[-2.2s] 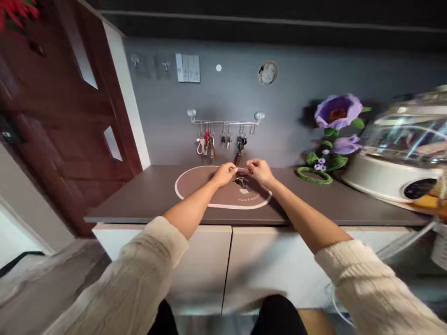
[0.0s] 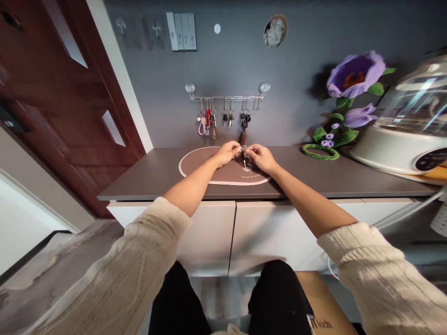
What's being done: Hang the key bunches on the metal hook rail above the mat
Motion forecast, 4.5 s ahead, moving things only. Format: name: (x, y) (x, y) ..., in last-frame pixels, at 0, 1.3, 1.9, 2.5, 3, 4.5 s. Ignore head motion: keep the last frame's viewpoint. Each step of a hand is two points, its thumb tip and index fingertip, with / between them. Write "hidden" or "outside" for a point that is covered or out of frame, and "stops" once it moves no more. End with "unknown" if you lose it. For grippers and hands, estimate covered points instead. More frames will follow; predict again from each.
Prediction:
dark and silver keys on ring: (244, 156) (256, 128) (256, 119) (256, 122) (257, 123) (253, 120)
right hand: (246, 150)/(246, 153) (260, 121)/(260, 127) (261, 108)/(258, 113) (259, 111)/(256, 114) (259, 116)/(255, 120) (247, 153)/(242, 155)

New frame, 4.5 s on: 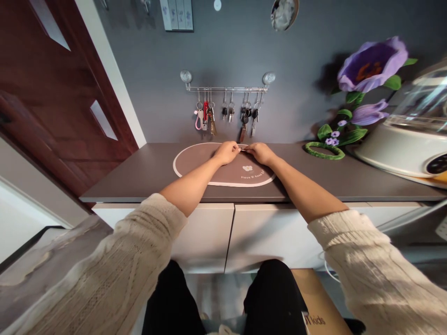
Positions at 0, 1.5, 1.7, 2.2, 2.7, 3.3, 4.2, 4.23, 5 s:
key with red tag: (244, 149) (245, 140) (246, 141) (245, 142) (243, 144) (241, 148) (259, 131) (260, 130) (267, 108)
left hand: (240, 149)/(239, 151) (239, 145)/(240, 142) (238, 146)/(240, 144) (236, 143)/(239, 142) (235, 142)/(237, 141) (238, 142)/(239, 142) (240, 143)/(242, 147) (240, 144)/(242, 148) (241, 146)/(242, 152)
right hand: (247, 151)/(242, 152) (251, 136)/(246, 137) (252, 135)/(247, 137) (253, 138)/(247, 141) (248, 142)/(245, 142) (244, 142)/(243, 142) (263, 127)/(262, 130) (265, 125)/(264, 128) (270, 101)/(268, 102)

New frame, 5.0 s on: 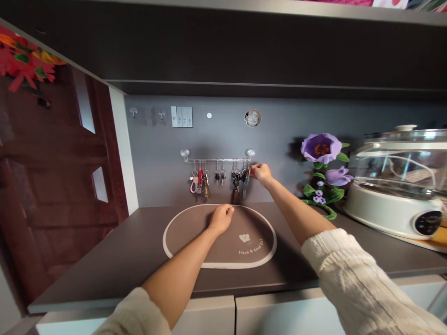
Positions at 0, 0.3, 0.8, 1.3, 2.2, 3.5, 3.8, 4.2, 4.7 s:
keys with pink loop strap: (193, 183) (193, 183) (193, 183) (193, 183) (193, 183) (192, 172) (195, 180) (198, 190) (203, 205)
keys with red strap: (200, 179) (200, 179) (200, 179) (200, 179) (200, 179) (197, 171) (199, 164) (209, 163) (209, 208)
keys with brass-brown pendant: (206, 186) (206, 186) (206, 186) (206, 186) (206, 186) (196, 185) (199, 174) (204, 181) (189, 224)
black keys with brown leather strap: (236, 183) (236, 183) (236, 183) (236, 183) (236, 183) (241, 179) (242, 177) (243, 172) (247, 210)
dark and silver keys on ring: (244, 179) (244, 179) (244, 179) (244, 179) (244, 179) (245, 169) (244, 164) (246, 159) (237, 197)
key with red tag: (251, 173) (251, 176) (248, 179) (241, 190) (225, 213) stops
left hand: (232, 208)/(234, 215) (231, 208)/(233, 214) (230, 204)/(227, 196) (211, 228)/(200, 191) (203, 195)/(182, 181) (202, 174)/(197, 172) (205, 165)/(202, 164) (216, 166)/(210, 162) (208, 214)/(209, 204)
right hand: (252, 167)/(251, 169) (251, 171)/(250, 173) (249, 179)/(249, 175) (233, 222)/(245, 188) (239, 188)/(258, 175) (238, 170)/(245, 163) (240, 166)/(241, 161) (242, 160)/(242, 154) (233, 201)/(232, 193)

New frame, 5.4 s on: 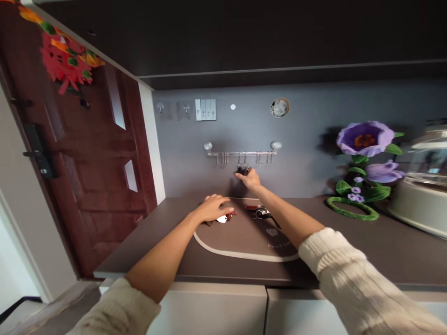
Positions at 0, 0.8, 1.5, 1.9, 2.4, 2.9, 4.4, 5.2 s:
keys with pink loop strap: (221, 219) (221, 219) (221, 219) (221, 219) (221, 219) (221, 219) (223, 207) (224, 211)
small black-headed key bunch: (240, 170) (238, 167) (244, 219) hidden hidden hidden hidden hidden
small black and silver key bunch: (245, 171) (243, 167) (248, 219) hidden hidden hidden hidden hidden
left hand: (232, 210)/(231, 201) (227, 190)/(227, 197) (234, 205)/(229, 200) (214, 187)/(211, 214) (211, 193)/(209, 219) (225, 199)/(222, 202) (221, 201)/(222, 206) (220, 198)/(222, 205)
right hand: (237, 174)/(245, 172) (238, 169)/(239, 170) (244, 215)/(244, 211) (259, 187)/(263, 212) (265, 193)/(267, 220) (242, 189)/(239, 199) (231, 210)/(231, 208) (234, 203)/(230, 204)

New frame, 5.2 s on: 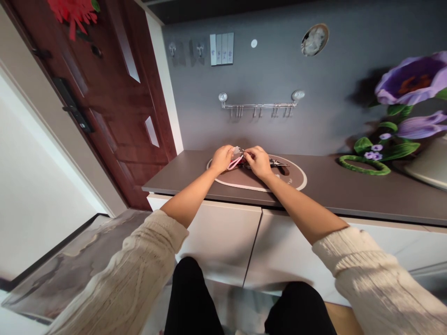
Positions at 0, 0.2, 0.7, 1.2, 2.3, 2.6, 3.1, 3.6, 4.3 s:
keys with pink loop strap: (237, 158) (243, 162) (248, 158) (247, 134) (233, 129) stops
left hand: (234, 148)/(235, 155) (233, 149)/(234, 151) (232, 152)/(234, 155) (225, 147)/(227, 151) (224, 147)/(226, 151) (226, 146)/(227, 151) (232, 151)/(233, 153) (239, 161)/(238, 161) (240, 167)/(237, 163)
right hand: (246, 152)/(243, 154) (248, 150)/(245, 152) (249, 146)/(248, 149) (247, 121)/(246, 125) (237, 119)/(234, 121) (241, 119)/(238, 120) (251, 142)/(248, 141) (249, 159)/(246, 157) (250, 161)/(246, 159)

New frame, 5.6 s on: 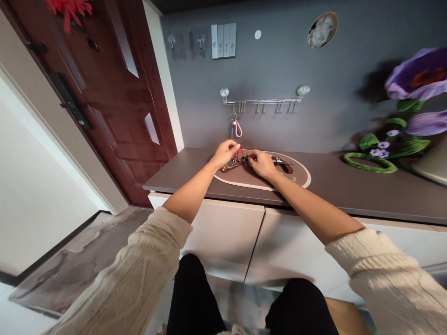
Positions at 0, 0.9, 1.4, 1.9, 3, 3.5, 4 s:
keys with red strap: (238, 154) (240, 145) (240, 144) (244, 146) (241, 124) stops
left hand: (240, 145)/(237, 150) (237, 136)/(236, 139) (236, 134)/(235, 138) (236, 135)/(235, 139) (232, 143)/(232, 149) stops
right hand: (250, 159)/(246, 156) (237, 158)/(240, 159) (240, 151)/(241, 150) (248, 141)/(245, 146) (244, 108)/(242, 111) (244, 106)/(241, 108) (244, 109)/(242, 113)

